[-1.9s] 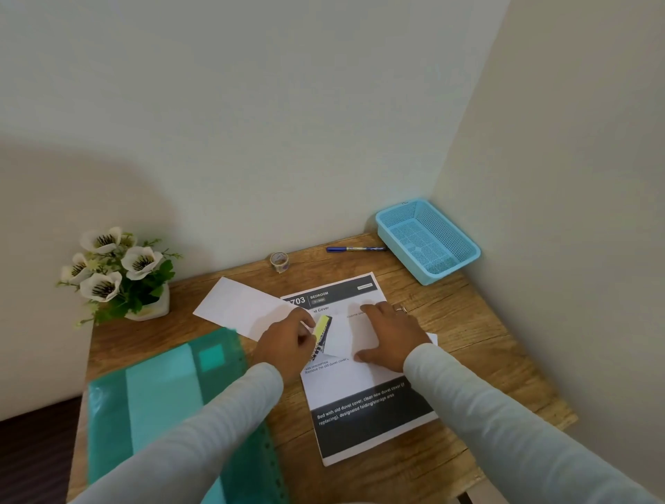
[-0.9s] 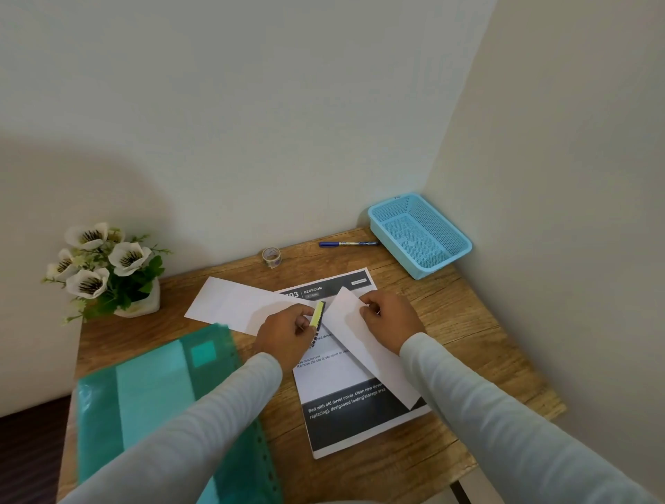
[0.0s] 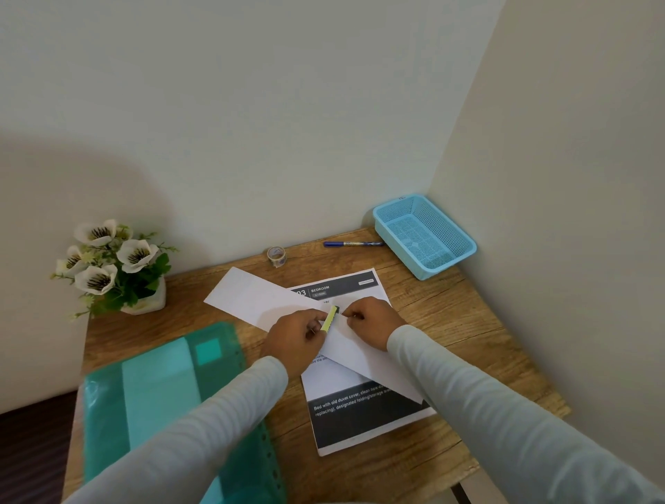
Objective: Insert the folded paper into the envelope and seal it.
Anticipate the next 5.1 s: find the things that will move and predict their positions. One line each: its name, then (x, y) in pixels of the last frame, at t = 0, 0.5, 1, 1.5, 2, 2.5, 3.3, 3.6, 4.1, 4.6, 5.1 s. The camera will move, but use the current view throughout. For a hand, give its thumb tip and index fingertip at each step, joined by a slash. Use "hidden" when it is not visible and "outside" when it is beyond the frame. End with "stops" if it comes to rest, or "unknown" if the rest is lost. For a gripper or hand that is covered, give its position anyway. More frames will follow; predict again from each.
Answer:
white envelope: (267, 304) (263, 301) (272, 304) (274, 305) (277, 301) (282, 306) (323, 234) (344, 224) (344, 259) (341, 267) (339, 269)
folded white paper: (366, 356) (358, 350) (347, 344) (345, 339) (341, 328) hidden hidden hidden hidden hidden hidden
left hand: (322, 330)/(327, 316) (317, 329)/(321, 315) (325, 329)/(330, 313) (329, 330)/(334, 315) (335, 325)/(342, 310) (342, 320)/(352, 306) (300, 202)/(308, 196) (319, 194)/(325, 185) (325, 207)/(327, 211) (337, 222)/(340, 220) (329, 224)/(333, 225)
right hand: (351, 316)/(342, 311) (371, 342)/(364, 321) (343, 327)/(345, 304) (359, 335)/(357, 315) (349, 331)/(349, 314) (343, 321)/(341, 319) (340, 216)/(344, 197) (363, 212)/(362, 201) (366, 218)/(376, 199) (354, 225)/(354, 223) (365, 225)/(364, 228)

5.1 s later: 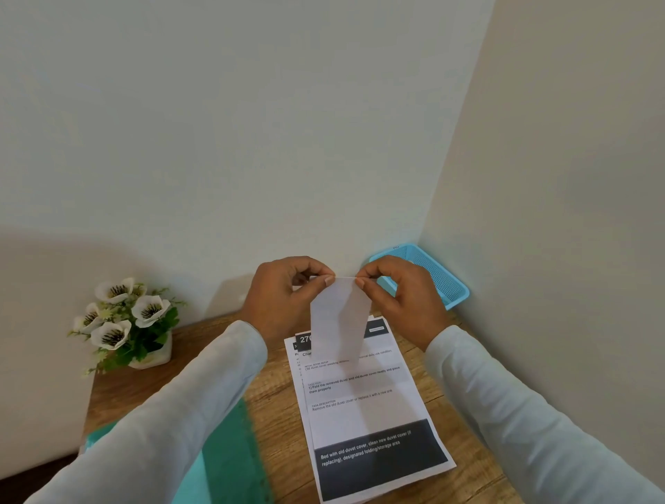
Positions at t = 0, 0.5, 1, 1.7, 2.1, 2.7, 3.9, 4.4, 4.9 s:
white envelope: (339, 319) (338, 320) (350, 314) (362, 390) (366, 396) stops
left hand: (329, 277)/(332, 278) (338, 278)/(341, 278) (300, 265)/(302, 263) (302, 371)/(298, 362) (300, 376)/(305, 361) (295, 383)/(281, 345) (301, 373)/(286, 329) (297, 384)/(283, 334) (297, 384)/(283, 334)
right hand: (362, 277)/(360, 280) (354, 279)/(353, 280) (360, 315)/(362, 295) (374, 365)/(366, 354) (374, 376)/(370, 364) (321, 407)/(302, 371) (333, 383)/(314, 348) (325, 401)/(304, 367) (324, 404)/(305, 369)

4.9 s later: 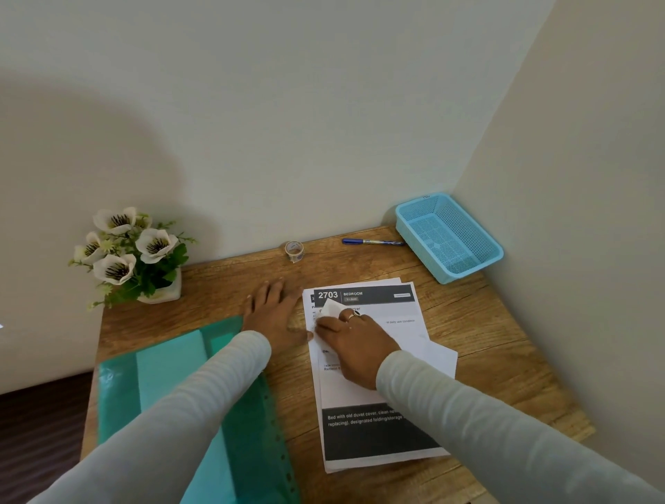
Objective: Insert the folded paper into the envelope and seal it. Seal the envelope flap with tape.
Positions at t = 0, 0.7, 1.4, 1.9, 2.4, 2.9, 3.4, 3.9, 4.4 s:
white envelope: (382, 349) (382, 350) (378, 347) (372, 346) (334, 326) (330, 331) (327, 331) (327, 332) (333, 333)
small tape roll: (294, 250) (294, 250) (294, 250) (294, 250) (294, 250) (294, 250) (294, 251) (314, 261) (344, 296)
left hand: (310, 332)/(298, 281) (310, 334)/(298, 281) (310, 335)/(298, 281) (316, 321)/(306, 287) (283, 316)/(283, 306) (279, 320)/(280, 319) (287, 257)/(293, 249) (313, 267)/(315, 264) (344, 308)/(346, 305)
right hand: (337, 354)/(319, 319) (337, 358)/(315, 326) (360, 360)/(372, 303) (388, 320)/(377, 314) (386, 315)/(381, 298) (392, 328)/(387, 315) (386, 325)/(384, 310) (386, 326)/(385, 310) (373, 317)/(373, 301)

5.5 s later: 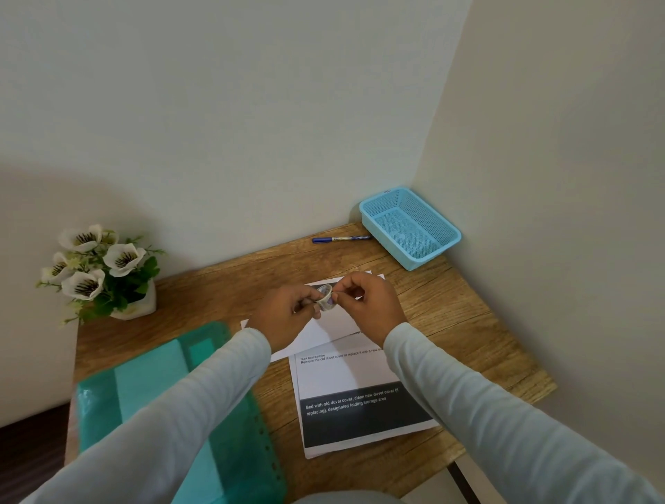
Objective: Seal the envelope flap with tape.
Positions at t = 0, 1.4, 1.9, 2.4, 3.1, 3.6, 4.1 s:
small tape roll: (325, 297) (267, 257) stops
small patterned piece of tape: hidden (344, 304) (349, 300) (361, 296) (350, 291) stops
left hand: (313, 307)/(329, 299) (259, 259)/(264, 250) (343, 297)/(339, 282) (338, 303)/(340, 289) (335, 307)/(341, 289) stops
right hand: (337, 296)/(335, 295) (344, 306)/(353, 307) (348, 303)/(356, 303) (363, 297)/(368, 298) (353, 290)/(356, 293) (356, 289)/(355, 293) (372, 292)/(373, 285)

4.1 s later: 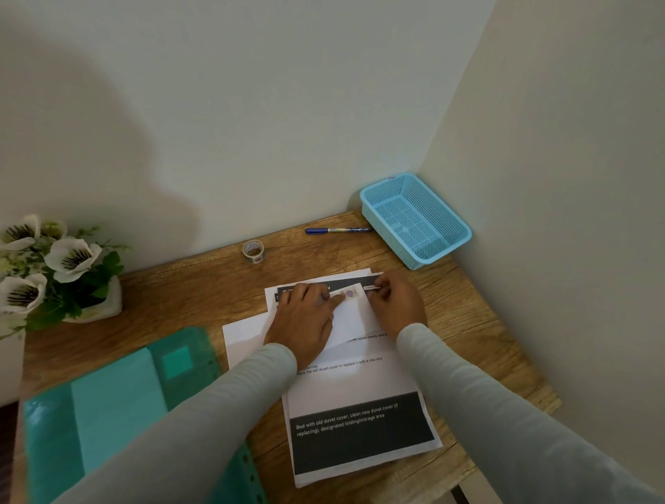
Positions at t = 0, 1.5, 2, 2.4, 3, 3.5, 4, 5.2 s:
right hand: (372, 294)/(373, 286) (353, 314)/(345, 281) (353, 317)/(347, 283) (356, 314)/(356, 282) (354, 315)/(348, 282) (353, 314)/(344, 280) (362, 315)/(361, 282) (353, 317)/(355, 284)

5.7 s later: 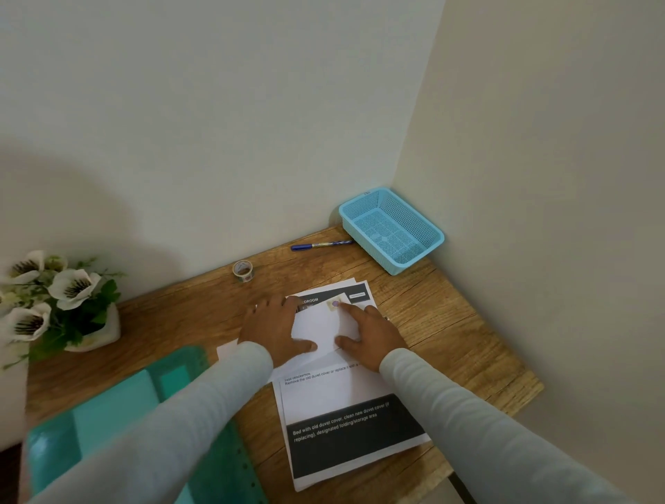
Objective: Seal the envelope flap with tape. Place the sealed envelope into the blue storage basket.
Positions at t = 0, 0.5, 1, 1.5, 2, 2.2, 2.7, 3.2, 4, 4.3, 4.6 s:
white envelope: (290, 343) (296, 350) (304, 328) (336, 298) (333, 297) (335, 294) (383, 267) (413, 245) stops
small patterned piece of tape: (336, 303) (333, 305) (363, 293) (397, 281) (398, 291) (403, 294) (444, 277) (458, 254) (454, 249) stops
left hand: (317, 343)/(297, 301) (309, 337)/(301, 312) (319, 310)/(322, 302) (277, 293)/(277, 279) (269, 275)/(268, 271) (275, 262)/(272, 268) (312, 245)/(309, 244) (344, 253)/(344, 250) (319, 299)/(319, 293) (320, 356)/(307, 304) (316, 379)/(303, 308)
right hand: (336, 335)/(341, 299) (342, 342)/(350, 304) (350, 301)/(354, 296) (390, 276)/(395, 276) (398, 290)/(397, 287) (404, 292)/(403, 292) (451, 276)/(447, 278) (464, 254)/(462, 257) (427, 276)/(431, 269) (351, 331)/(349, 315) (317, 365)/(316, 329)

